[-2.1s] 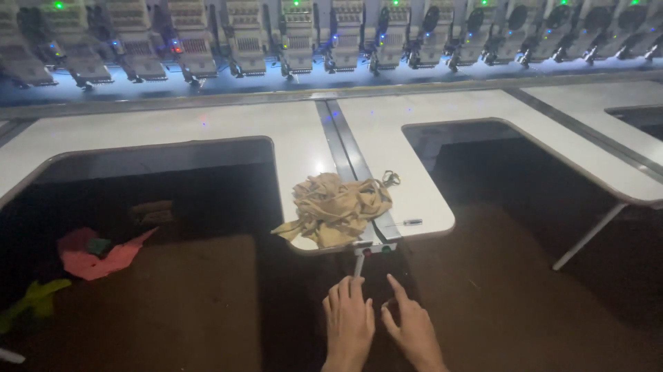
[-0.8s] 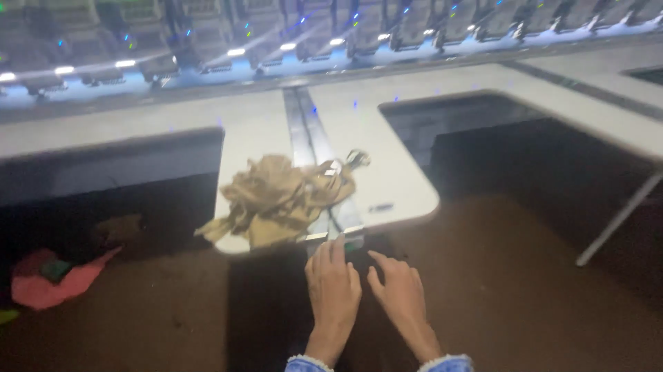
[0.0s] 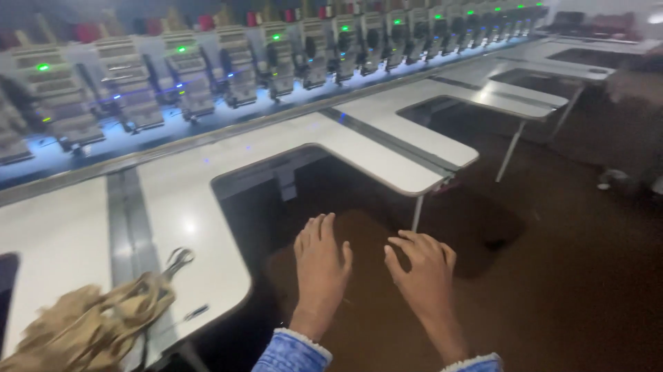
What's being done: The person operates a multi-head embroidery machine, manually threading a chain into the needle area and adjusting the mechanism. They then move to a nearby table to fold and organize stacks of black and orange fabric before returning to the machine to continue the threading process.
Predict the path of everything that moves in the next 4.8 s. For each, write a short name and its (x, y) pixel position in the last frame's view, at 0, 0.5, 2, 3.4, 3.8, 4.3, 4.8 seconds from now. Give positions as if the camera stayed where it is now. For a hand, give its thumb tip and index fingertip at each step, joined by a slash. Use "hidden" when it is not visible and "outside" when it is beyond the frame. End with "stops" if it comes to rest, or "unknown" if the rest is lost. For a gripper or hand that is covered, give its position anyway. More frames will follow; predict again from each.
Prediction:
left hand: (344, 243)/(331, 215) (478, 188)/(471, 168) (569, 85)/(562, 74) (595, 48)/(587, 45) (598, 47)/(597, 41) (611, 41)/(607, 37) (630, 37)/(626, 33)
right hand: (388, 251)/(389, 243) (500, 194)/(500, 189) (588, 80)/(590, 77) (604, 51)/(605, 49) (614, 47)/(615, 44) (622, 43)/(625, 40) (639, 39)/(642, 36)

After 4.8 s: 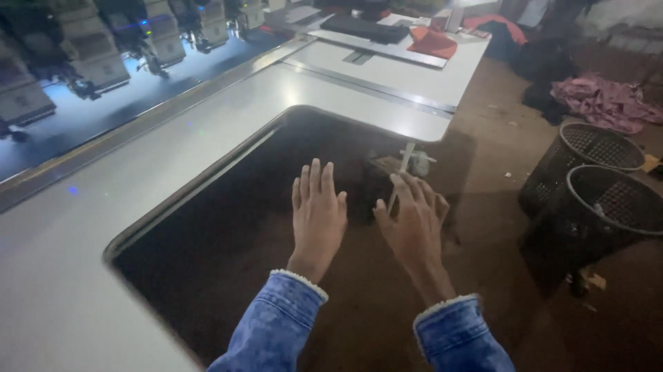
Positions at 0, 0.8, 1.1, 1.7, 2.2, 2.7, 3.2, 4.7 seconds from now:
left hand: (342, 193)/(329, 164) (460, 86)/(446, 70) (480, 63)/(467, 50) (508, 37)/(499, 27) (524, 16)/(514, 10) (521, 3)/outside outside (393, 10)/(388, 1)
right hand: (379, 203)/(393, 177) (481, 86)/(489, 75) (498, 64)/(505, 56) (524, 36)/(529, 26) (530, 20)/(534, 13) (531, 0)/outside outside outside

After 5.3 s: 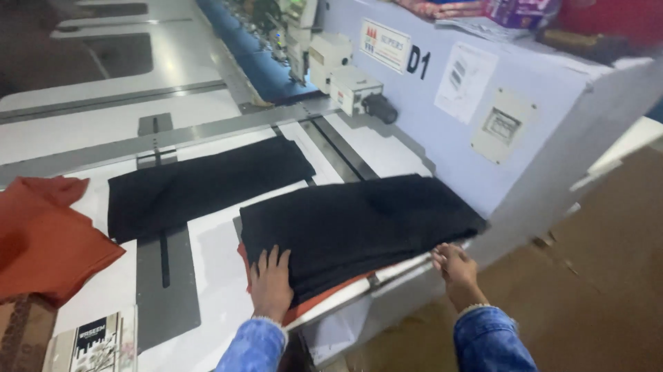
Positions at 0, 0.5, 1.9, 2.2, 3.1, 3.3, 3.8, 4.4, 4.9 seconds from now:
folded black fabric: (207, 186) (207, 186) (207, 186) (207, 186) (233, 198) (232, 201) (232, 187) (321, 179) (356, 238)
left hand: (280, 283)/(288, 250) (272, 286)/(277, 271) (216, 223)/(216, 222) (203, 261)/(198, 258) (155, 221)/(151, 248) (158, 220)/(153, 246) (149, 148)/(135, 167) (221, 146)/(203, 157) (292, 259)/(277, 261)
right hand: (443, 245)/(442, 246) (456, 233)/(451, 208) (291, 198)/(286, 193) (274, 197)/(276, 194) (290, 188)/(311, 196) (278, 184)/(288, 195) (294, 197)/(292, 176) (385, 168)/(375, 149) (433, 214)/(430, 219)

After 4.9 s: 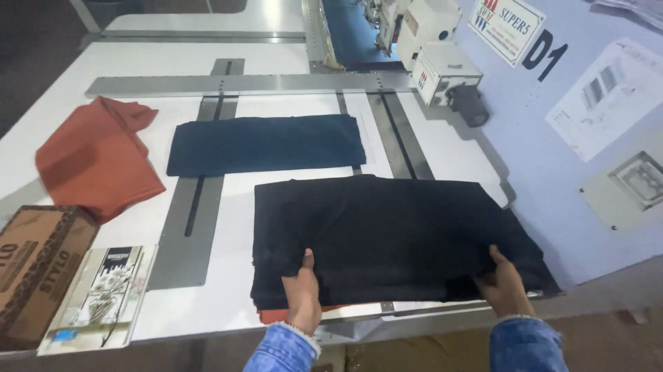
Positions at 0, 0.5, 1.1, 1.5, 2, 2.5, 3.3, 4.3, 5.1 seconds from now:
folded black fabric: (394, 236) (393, 227) (374, 272) (374, 272) (374, 272) (374, 272) (374, 272) hidden hidden
folded dark teal fabric: (266, 145) (266, 145) (266, 145) (266, 145) (276, 143) (294, 141) (403, 233) (342, 199) (342, 199)
left hand: (307, 249)/(294, 244) (272, 234)/(255, 234) (243, 204)/(242, 211) (213, 198)/(214, 196) (203, 159)/(204, 176) (205, 137)/(202, 145) (293, 237)/(296, 236) (217, 262)/(215, 254) (125, 241)/(135, 234)
right hand: (489, 245)/(483, 248) (505, 241)/(528, 254) (416, 181)/(414, 176) (335, 176)/(342, 173) (335, 177)/(343, 164) (367, 156)/(375, 130) (506, 261)/(509, 241) (385, 209)/(376, 201) (177, 228)/(181, 230)

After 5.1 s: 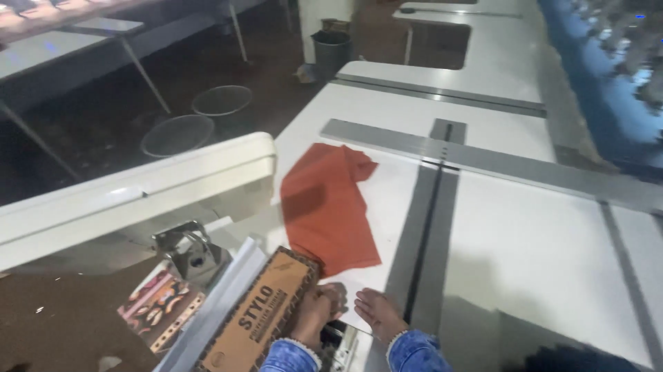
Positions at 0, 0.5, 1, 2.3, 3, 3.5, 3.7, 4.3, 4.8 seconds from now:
loose orange fabric: (327, 210) (325, 209) (361, 191) (402, 286) (408, 285) (432, 285) (445, 277) outside outside
left hand: (333, 297)/(343, 294) (333, 287)/(340, 291) (364, 273)/(364, 277) (380, 303)/(387, 324) (395, 288)/(359, 235) (412, 267)/(399, 249) (426, 256)/(399, 235) outside outside
right hand: (364, 288)/(362, 288) (343, 248)/(345, 261) (390, 201)/(393, 192) (447, 266)/(439, 261) (452, 308)/(480, 306) (466, 280)/(489, 252) (481, 273)/(522, 245) outside/(466, 361) outside

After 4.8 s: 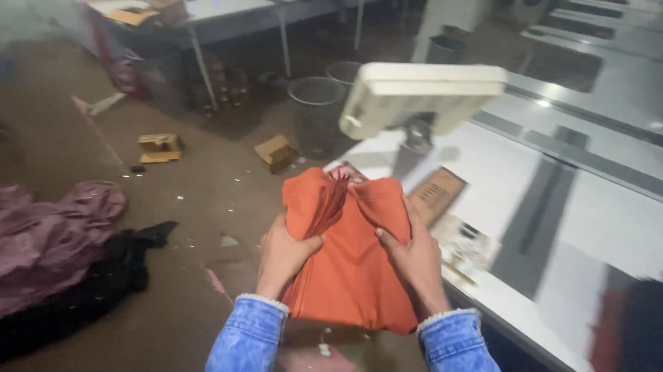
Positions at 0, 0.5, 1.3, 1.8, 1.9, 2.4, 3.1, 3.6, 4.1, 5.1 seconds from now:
loose orange fabric: (349, 253) (246, 196) (290, 97) (346, 72) (358, 69) (411, 48) (462, 20) (463, 19) (475, 23) (527, 7)
left hand: (324, 238)/(298, 225) (222, 184)/(207, 179) (276, 85)/(271, 86) (338, 59)/(334, 61) (351, 55)/(347, 58) (405, 37)/(399, 40) (457, 12)/(455, 15) (461, 7)/(457, 11) (471, 17)/(468, 20) (522, 5)/(519, 6)
right hand: (376, 227)/(404, 190) (265, 177)/(290, 151) (308, 86)/(327, 75) (362, 66)/(383, 60) (374, 64)/(394, 59) (425, 41)/(442, 37) (474, 15)/(488, 13) (477, 13)/(490, 11) (486, 13)/(500, 13) outside

